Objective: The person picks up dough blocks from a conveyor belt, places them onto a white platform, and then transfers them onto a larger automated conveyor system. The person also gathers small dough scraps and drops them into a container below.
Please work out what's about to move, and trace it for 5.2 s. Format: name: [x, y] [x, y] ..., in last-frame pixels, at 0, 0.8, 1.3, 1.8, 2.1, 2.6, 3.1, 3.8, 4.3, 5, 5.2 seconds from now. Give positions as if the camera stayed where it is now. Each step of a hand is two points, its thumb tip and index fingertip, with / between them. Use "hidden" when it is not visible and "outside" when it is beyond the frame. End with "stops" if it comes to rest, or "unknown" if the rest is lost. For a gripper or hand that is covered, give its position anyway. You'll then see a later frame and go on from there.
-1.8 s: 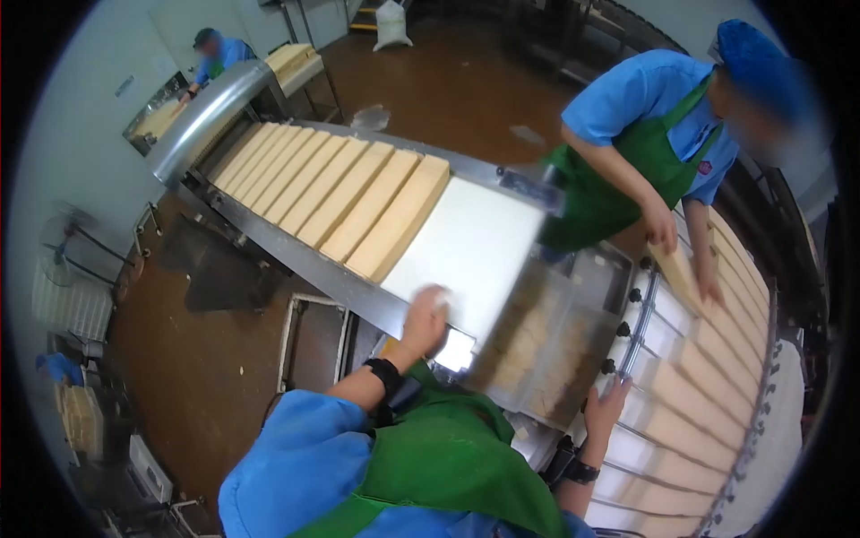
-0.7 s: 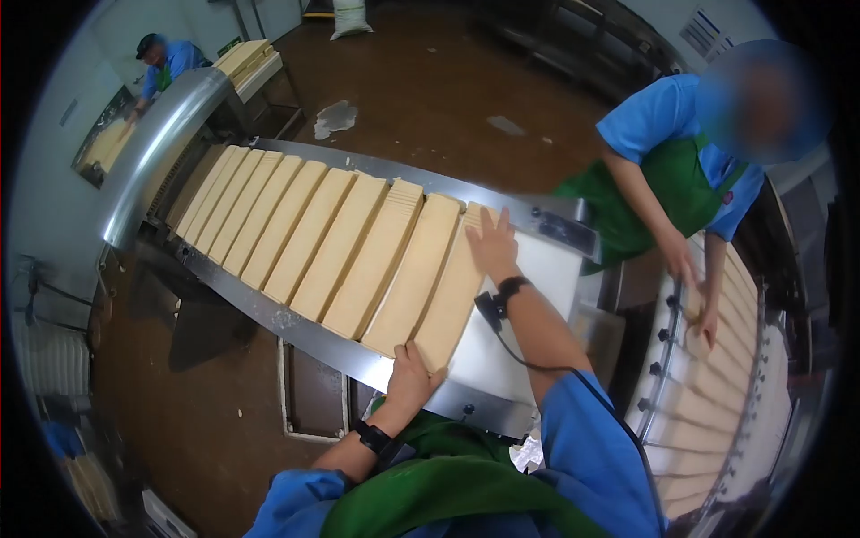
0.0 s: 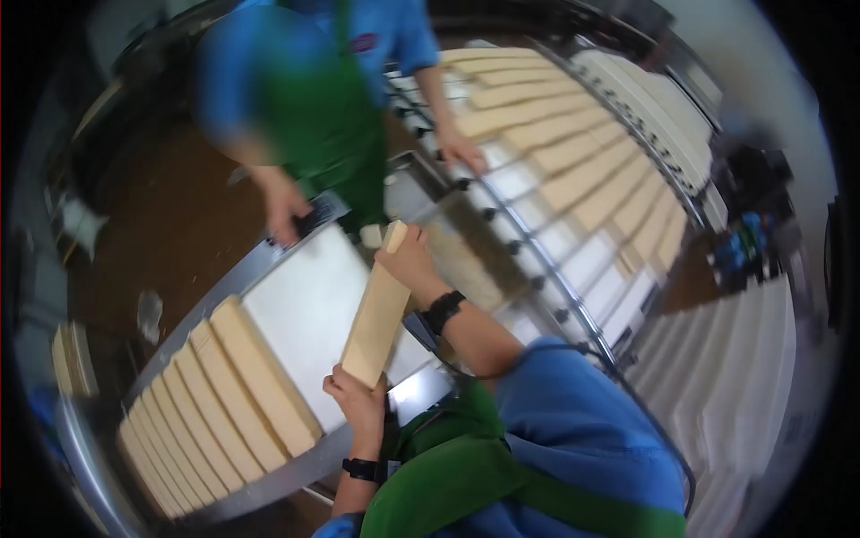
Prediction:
long pale dough block: [376, 309] [634, 310] [634, 302] [663, 265] stops
long pale dough block: [266, 374] [266, 374] [266, 374] [266, 374] [290, 352] [304, 352] [340, 328] [542, 290] [604, 303] [627, 281] [632, 276]
small dough scrap: hidden hidden hidden hidden hidden hidden hidden hidden hidden [597, 315] [604, 293]
left hand: [379, 378]/[339, 360] [607, 351]/[620, 351] [602, 306]/[611, 297] [411, 342]/[380, 341] [341, 408]/[308, 431] [345, 406]/[306, 419] [358, 400]/[313, 392] [505, 337]/[505, 292] [588, 351]/[598, 320] [599, 325]/[610, 302] [600, 311]/[613, 287]
right hand: [381, 253]/[414, 226] [642, 276]/[655, 271] [633, 269]/[647, 261] [538, 255]/[539, 231] [415, 299]/[408, 276] [247, 326]/[239, 296] [306, 280]/[317, 240] [589, 249]/[605, 246] [621, 261]/[621, 267] [636, 258]/[642, 252] [621, 268]/[629, 251]

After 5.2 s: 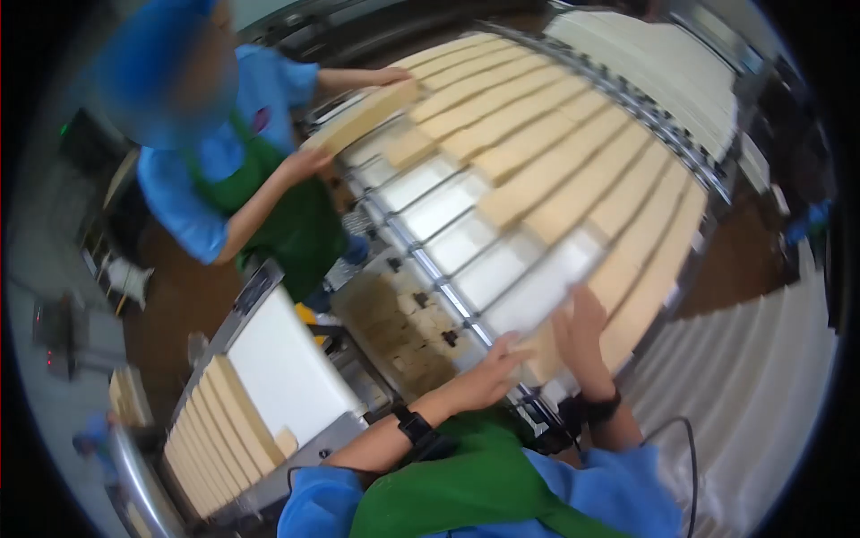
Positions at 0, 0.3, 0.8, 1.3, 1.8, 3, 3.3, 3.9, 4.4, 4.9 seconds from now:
long pale dough block: [249, 414] [249, 414] [249, 414] [262, 401] [263, 397] [366, 356] [493, 328] [537, 295] [503, 257] hidden
long pale dough block: [220, 434] [220, 434] [220, 434] [220, 434] [220, 434] [220, 434] [220, 434] [220, 434] [220, 434] [259, 405]
small dough scrap: [517, 358] [444, 357] hidden hidden hidden hidden hidden hidden hidden hidden
small dough scrap: hidden hidden hidden hidden hidden hidden [433, 370] [400, 331] hidden hidden
left hand: [510, 381]/[530, 350] [438, 368]/[441, 328] [354, 391]/[340, 373] [283, 452]/[264, 457] [285, 454]/[260, 455] [336, 404]/[309, 373] [444, 389]/[447, 358] [404, 349]/[401, 324] [269, 449]/[268, 452] [272, 455]/[254, 464]
right hand: [559, 315]/[574, 289] [525, 369]/[514, 359] [522, 367]/[512, 358] [438, 362]/[428, 349] [239, 386]/[230, 363] [442, 291]/[487, 278] [554, 265]/[582, 252] [551, 264]/[573, 241] [378, 322]/[377, 304] [249, 390]/[240, 365]

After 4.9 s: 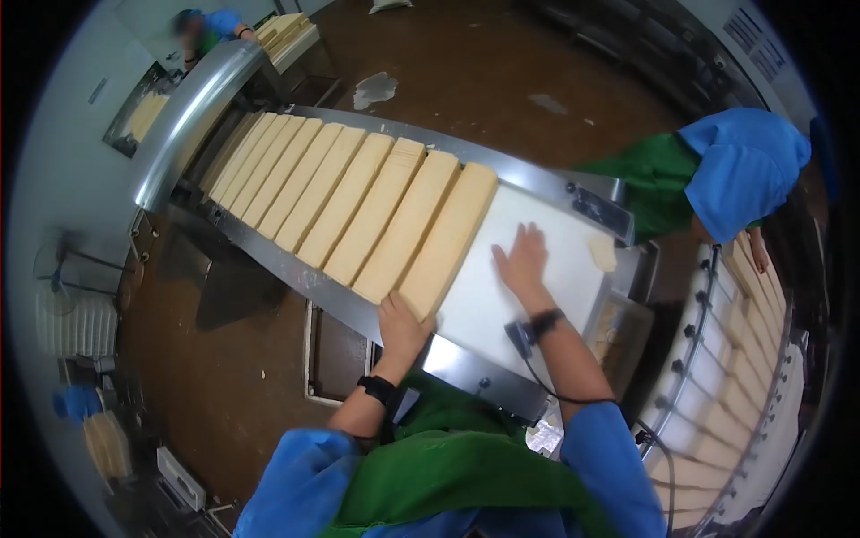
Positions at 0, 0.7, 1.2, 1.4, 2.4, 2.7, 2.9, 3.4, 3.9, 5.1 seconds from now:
long pale dough block: [447, 242] [497, 267] [643, 361] [695, 375] [737, 401] [735, 402] [738, 401] [746, 409] [742, 403] [737, 405]
left hand: [430, 316]/[397, 294] [458, 327]/[438, 288] [575, 367]/[594, 328] [654, 379]/[679, 346] [686, 373]/[704, 352] [578, 424]/[583, 419] [572, 424]/[569, 416] [596, 414]/[583, 409] [596, 414]/[583, 407] [585, 419]/[570, 410]
right hand: [496, 248]/[520, 223] [532, 219]/[566, 209] [684, 357]/[698, 374] [725, 376]/[729, 390] [707, 373]/[719, 363] [705, 369]/[710, 365] [709, 362]/[721, 360] [711, 360]/[715, 356] [711, 358]/[713, 355] [702, 363]/[710, 357]

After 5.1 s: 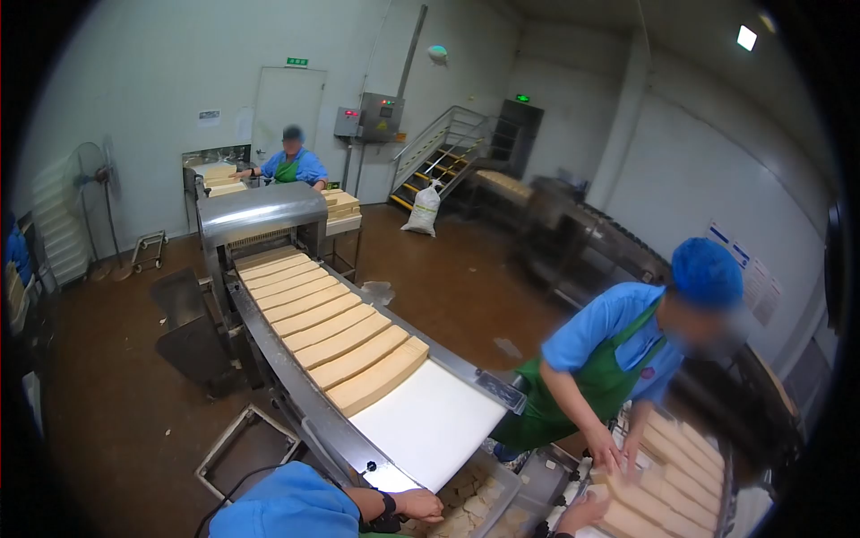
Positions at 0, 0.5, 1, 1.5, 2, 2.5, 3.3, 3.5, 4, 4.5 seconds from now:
long pale dough block: [379, 377] [379, 377] [379, 377] [379, 377] [390, 361] [386, 370] [525, 512] outside outside outside
small bunch of dough slices: hidden hidden hidden hidden hidden hidden [497, 465] [522, 516] outside hidden
left hand: [440, 520]/[428, 512] [438, 518]/[426, 510] [436, 515]/[432, 509] [369, 417]/[355, 393] [359, 412]/[345, 384] [358, 414]/[348, 385] [480, 496]/[507, 468] [513, 530]/[541, 513] [527, 535]/[552, 525] [458, 481]/[463, 470]
right hand: [582, 500]/[592, 494] [584, 501]/[591, 497] [576, 502]/[581, 498] [572, 490]/[587, 481] [433, 400]/[453, 390] [411, 350]/[429, 346] [580, 537]/outside outside outside [531, 534]/[559, 528]

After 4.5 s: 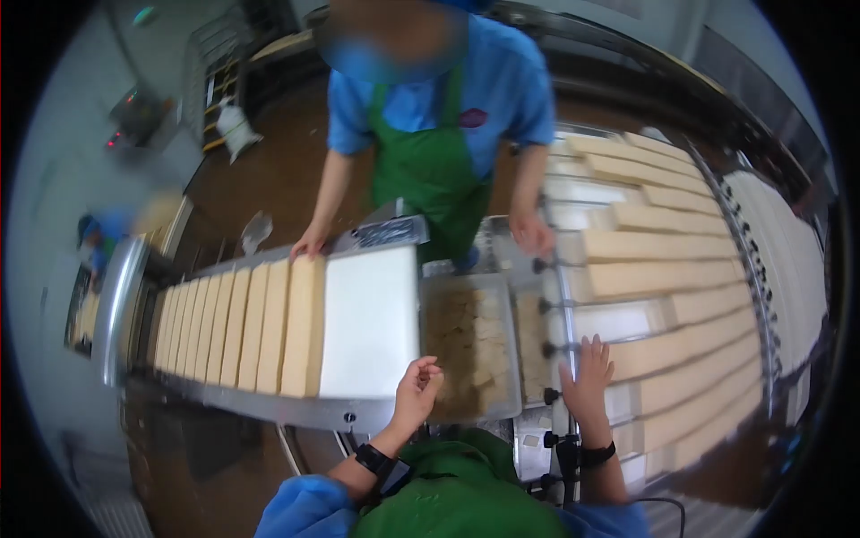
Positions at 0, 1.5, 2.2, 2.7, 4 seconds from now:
long pale dough block: [274, 327] [311, 339] [395, 337] [550, 325] [633, 315]
left hand: [440, 377]/[435, 360] [284, 390]/[261, 373] [345, 381]/[327, 351] [499, 351]/[503, 306] [500, 352]/[507, 324]
right hand: [562, 367]/[585, 340] [269, 283]/[278, 261] [404, 292]/[446, 282] [627, 307]/[639, 321] [574, 332]/[587, 307]

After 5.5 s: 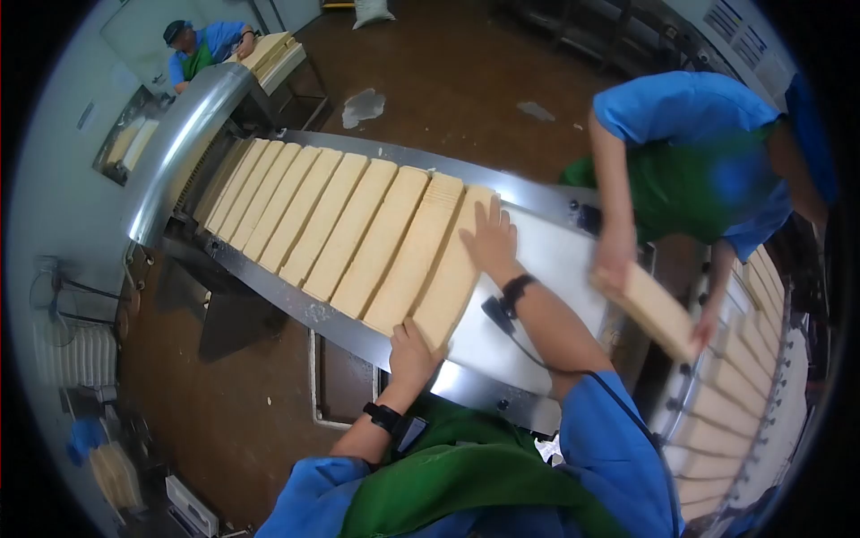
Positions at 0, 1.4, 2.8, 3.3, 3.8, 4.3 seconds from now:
long pale dough block: [453, 269] [638, 526] [665, 528] [677, 531] [688, 519] [688, 519]
small dough scrap: hidden hidden hidden [646, 503] [638, 411] hidden
left hand: [445, 347]/[408, 320] [610, 530]/outside [626, 528]/[631, 533] [644, 497]/[655, 496] [628, 418]/[634, 400] [526, 364]/[510, 354]
right hand: [462, 233]/[481, 203] [661, 516]/[654, 517] [679, 518]/[684, 515] [634, 525]/[659, 518] [644, 501]/[669, 491] [639, 446]/[639, 448]

